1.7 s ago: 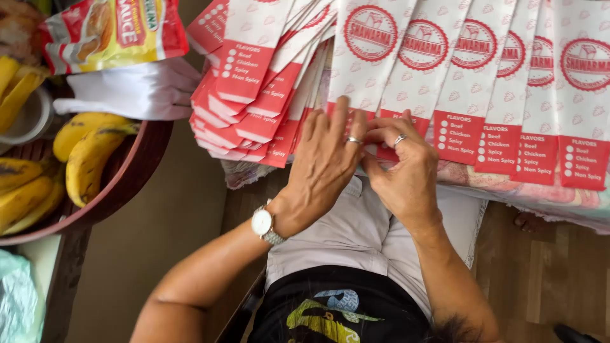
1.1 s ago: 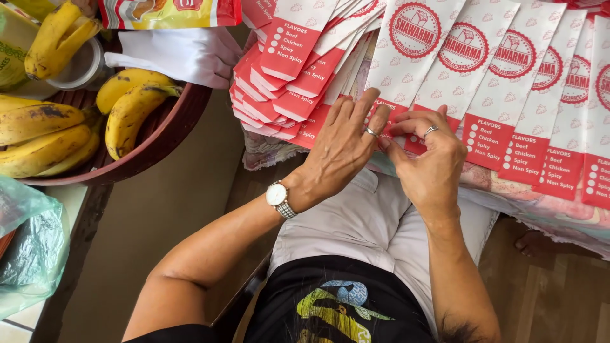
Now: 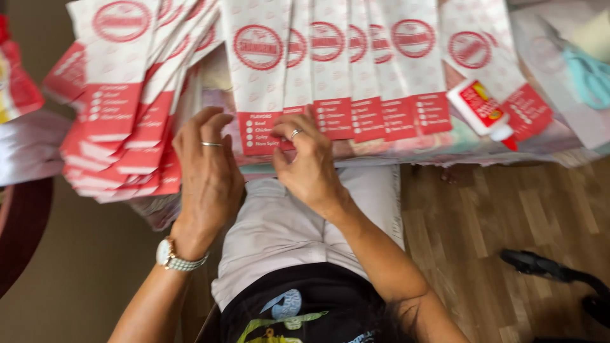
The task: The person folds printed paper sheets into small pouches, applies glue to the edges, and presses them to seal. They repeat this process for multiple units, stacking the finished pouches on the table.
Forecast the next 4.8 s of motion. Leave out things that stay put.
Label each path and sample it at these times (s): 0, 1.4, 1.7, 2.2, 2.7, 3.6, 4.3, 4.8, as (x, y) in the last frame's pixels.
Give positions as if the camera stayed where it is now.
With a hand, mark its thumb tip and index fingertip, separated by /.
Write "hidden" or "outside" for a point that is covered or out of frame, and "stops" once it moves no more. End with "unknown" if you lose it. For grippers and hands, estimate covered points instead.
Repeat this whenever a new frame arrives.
bunch of folded shawarma pouches: (324, 67) (360, 68) (355, 75) (332, 47) (329, 56) (341, 107) (347, 104) (341, 110)
left hand: (227, 139)/(232, 116) (359, 72)/(320, 47) (357, 68)/(322, 52) (343, 65)/(340, 58) (343, 57)/(343, 48) (299, 100)/(267, 45) (303, 98)/(258, 41) (299, 106)/(269, 45)
right hand: (274, 148)/(269, 135) (374, 91)/(407, 51) (363, 93)/(385, 61) (386, 54)/(389, 46) (360, 86)/(371, 32) (396, 130)/(410, 87) (447, 121)/(447, 106) (441, 115)/(441, 108)

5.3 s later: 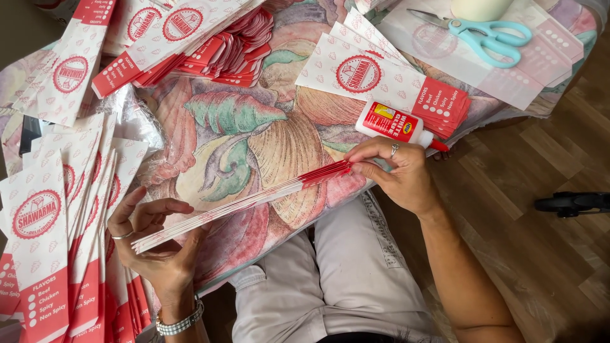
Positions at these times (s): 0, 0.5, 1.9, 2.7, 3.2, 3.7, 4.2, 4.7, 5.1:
bunch of folded shawarma pouches: (244, 204) (243, 204) (245, 202) (243, 203) (269, 243) outside outside outside outside
left hand: (203, 216)/(143, 192) (204, 218)/(144, 194) (203, 219)/(141, 191) (205, 216)/(147, 190) (183, 270)/(93, 230) outside outside outside outside
right hand: (352, 166)/(352, 159) (356, 158)/(353, 150) (354, 156)/(353, 151) (346, 165)/(339, 156) (372, 204)/(389, 162) outside outside outside outside

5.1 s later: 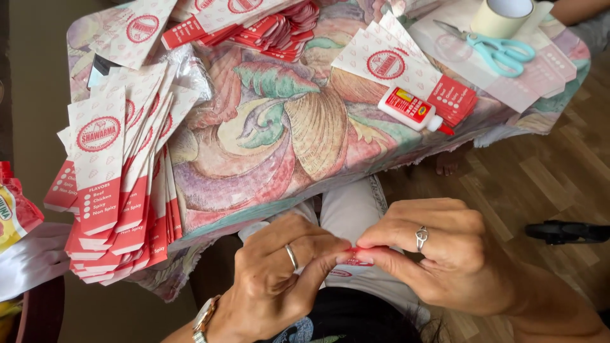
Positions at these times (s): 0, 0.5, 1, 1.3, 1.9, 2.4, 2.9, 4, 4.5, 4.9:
bunch of folded shawarma pouches: (349, 262) (347, 255) (330, 238) (399, 173) (405, 69) stops
red and white shawarma pouch: hidden hidden hidden hidden hidden (219, 120) (271, 127) (288, 107) stops
red and white shawarma pouch: hidden hidden hidden hidden hidden (143, 122) (142, 121) (234, 122) stops
left hand: (345, 252)/(347, 245) (341, 260)/(324, 209) (345, 237)/(342, 236) (230, 215)/(237, 202) (151, 179)/(109, 163) (258, 177)/(223, 141) (194, 160)/(178, 138) (318, 173)/(315, 167) (316, 167)/(314, 161) (306, 170)/(313, 162)
right hand: (357, 252)/(361, 244) (362, 226)/(342, 207) (367, 229)/(353, 228) (478, 142)/(476, 132) (459, 85)/(463, 75) (394, 99)/(393, 78) (291, 168)/(284, 157) (323, 166)/(321, 158) (325, 162)/(329, 157) (335, 161)/(330, 157)

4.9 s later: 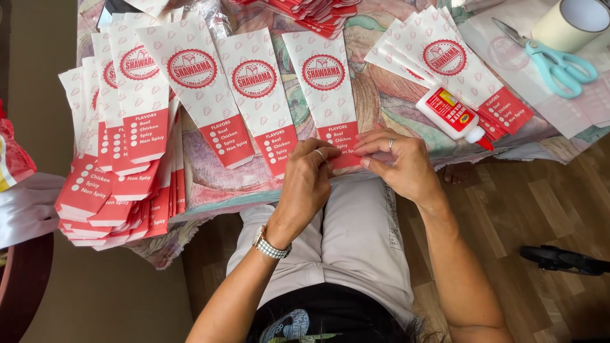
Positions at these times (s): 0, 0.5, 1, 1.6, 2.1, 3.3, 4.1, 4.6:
bunch of folded shawarma pouches: (456, 74) (456, 74) (456, 74) (456, 74) (456, 74) (456, 74) (464, 64) (472, 54)
red and white shawarma pouch: (326, 97) (339, 94) (348, 88) (348, 88) (348, 88) (382, 87) (386, 80) (392, 80)
red and white shawarma pouch: (260, 101) (262, 100) (300, 95) (298, 103) (300, 102) (346, 92) (350, 84) (360, 84)
left hand: (329, 164)/(339, 157) (298, 171)/(305, 145) (321, 170)/(321, 145) (307, 178)/(310, 169) (313, 173)/(312, 172) (350, 163)/(352, 134) (397, 135)/(405, 101) (402, 132)/(416, 96)
right hand: (362, 160)/(357, 154) (371, 150)/(358, 138) (588, 235)/(570, 240) (320, 180)/(318, 165) (329, 168)/(329, 166) (396, 147)/(393, 132) (425, 78)/(424, 59) (433, 56)/(436, 42)

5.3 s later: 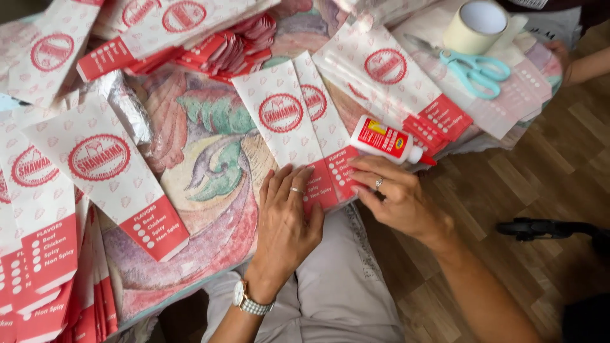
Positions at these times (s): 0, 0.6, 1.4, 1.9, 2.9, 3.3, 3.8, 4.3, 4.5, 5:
red and white shawarma pouch: (289, 133) (282, 138) (263, 142) (263, 142) (269, 140) (278, 137) (273, 135) stops
red and white shawarma pouch: (112, 178) (110, 177) (210, 164) (206, 169) (217, 160) (234, 154) (229, 158) stops
red and white shawarma pouch: hidden hidden hidden hidden hidden hidden (22, 203) (180, 158) (194, 159) (191, 173)
red and white shawarma pouch: hidden hidden hidden hidden hidden hidden hidden (129, 174) (131, 175) (121, 193)
pile of unfolded shawarma wrappers: (43, 248) (43, 248) (43, 248) (43, 248) (43, 248) (43, 248) (39, 246) (55, 248) stops
left hand: (316, 206)/(311, 172) (197, 233)/(185, 203) (244, 249)/(232, 233) (235, 247)/(233, 243) (249, 238)/(250, 204) (264, 232)/(261, 193) (65, 259)/(27, 231) (203, 221)/(170, 192) (231, 220)/(179, 193) (182, 246)/(172, 228)
right hand: (353, 187)/(348, 179) (311, 204)/(308, 195) (241, 247)/(236, 229) (242, 243)/(245, 240) (301, 203)/(294, 191) (306, 202)/(299, 187) (272, 220)/(265, 206) (268, 219)/(260, 202) (243, 232)/(231, 217) (234, 247)/(229, 230)

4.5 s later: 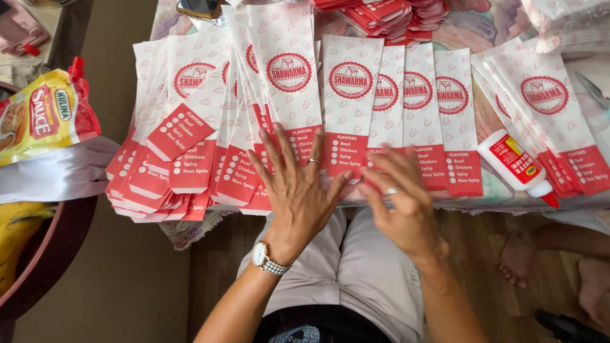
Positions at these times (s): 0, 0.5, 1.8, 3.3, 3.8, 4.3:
red and white shawarma pouch: (349, 105) (349, 115) (347, 116) stops
red and white shawarma pouch: (292, 95) (285, 105) (285, 105) (296, 100) (295, 93) (300, 109)
left hand: (351, 173)/(317, 129) (308, 173)/(311, 153) (326, 184)/(339, 175) (279, 154)/(276, 129) (280, 152)/(297, 134) (324, 187)/(322, 159)
right hand: (361, 187)/(360, 168) (347, 196)/(353, 179) (357, 186)/(355, 181) (358, 190)/(349, 171) stops

